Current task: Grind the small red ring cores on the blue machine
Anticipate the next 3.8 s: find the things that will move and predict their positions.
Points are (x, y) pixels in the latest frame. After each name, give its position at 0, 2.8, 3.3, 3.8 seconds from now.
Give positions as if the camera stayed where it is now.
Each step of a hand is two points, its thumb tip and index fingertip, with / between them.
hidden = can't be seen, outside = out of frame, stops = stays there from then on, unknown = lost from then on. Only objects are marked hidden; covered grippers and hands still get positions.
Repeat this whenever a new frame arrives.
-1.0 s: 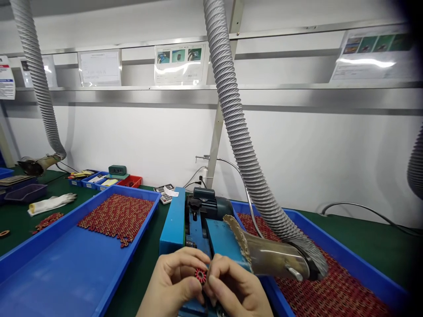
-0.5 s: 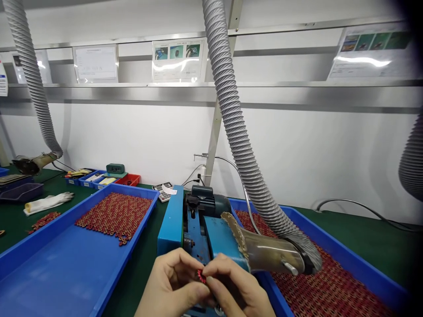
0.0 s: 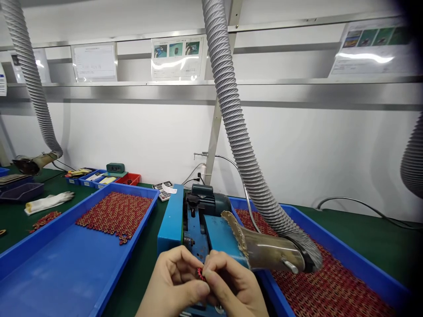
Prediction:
left hand: (211, 284)/(202, 272) (204, 263)/(202, 272) (204, 265)/(206, 264) (202, 281)/(202, 275)

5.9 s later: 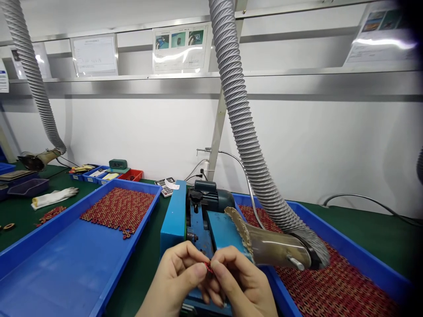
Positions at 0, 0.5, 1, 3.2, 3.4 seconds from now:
small red ring core: (209, 268) (208, 266) (201, 267) (195, 265) (194, 266)
left hand: (211, 262)/(208, 268) (208, 262)/(210, 266) (199, 271)/(203, 266) (206, 267)/(209, 266) (207, 264)/(209, 269)

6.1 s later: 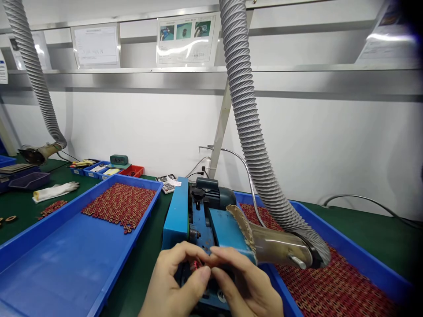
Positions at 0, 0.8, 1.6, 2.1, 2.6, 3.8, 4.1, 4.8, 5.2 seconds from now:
small red ring core: (196, 264) (207, 266) (207, 263) (193, 269) (195, 268) (196, 271) (196, 271) stops
left hand: (210, 267)/(209, 267) (220, 277)/(209, 271) (218, 263)/(216, 270) (199, 260)/(207, 270) (199, 261)/(206, 270) (199, 262)/(208, 273) (203, 261)/(213, 267) (201, 262)/(212, 269) (197, 258)/(205, 272)
right hand: (220, 264)/(216, 245) (222, 267)/(208, 259) (214, 261)/(211, 272) (224, 259)/(220, 256) (218, 264)/(213, 260) (213, 266)/(209, 266) (215, 254)/(215, 276) (215, 260)/(213, 272) (215, 262)/(211, 263)

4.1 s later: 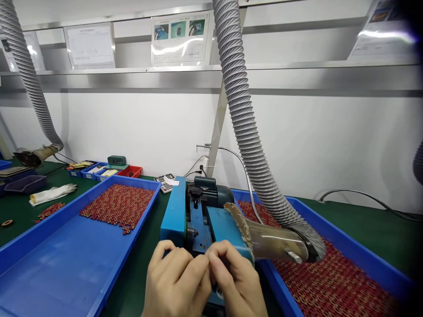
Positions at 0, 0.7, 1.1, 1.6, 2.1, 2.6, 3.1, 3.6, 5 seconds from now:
left hand: (199, 259)/(209, 264) (197, 260)/(208, 267) (193, 256)/(201, 269) (199, 259)/(209, 261) (195, 258)/(203, 271) (203, 260)/(211, 261) (197, 259)/(206, 270) (197, 258)/(206, 269) (201, 264)/(211, 267)
right hand: (211, 251)/(211, 273) (211, 258)/(208, 269) (211, 260)/(207, 260) (212, 249)/(212, 274) (207, 262)/(202, 261) (213, 247)/(213, 272) (212, 263)/(206, 264) (214, 253)/(209, 267) (216, 247)/(218, 278)

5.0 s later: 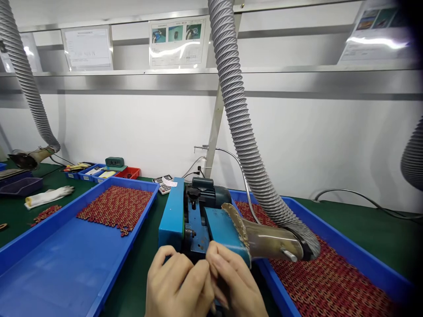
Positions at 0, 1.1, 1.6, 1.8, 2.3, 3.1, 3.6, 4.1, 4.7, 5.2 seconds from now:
small red ring core: hidden (194, 248) (190, 255) (193, 250) (189, 257) (197, 247) (190, 261) (188, 257) (194, 253) (186, 259)
left hand: (198, 263)/(208, 266) (193, 243)/(196, 252) (170, 236)/(175, 243) (196, 266)/(194, 245) (174, 233)/(178, 235) (189, 259)/(189, 238) (183, 244)/(184, 253) (181, 253)/(188, 243) (173, 242)/(179, 236) (184, 245)/(182, 247)
right hand: (213, 247)/(215, 277) (197, 254)/(200, 250) (193, 251)/(192, 247) (197, 249)/(197, 240) (191, 257)/(192, 250) (200, 245)/(198, 237) (195, 253)/(192, 253) (187, 257)/(192, 244) (195, 252)/(198, 247) (187, 262)/(192, 256)

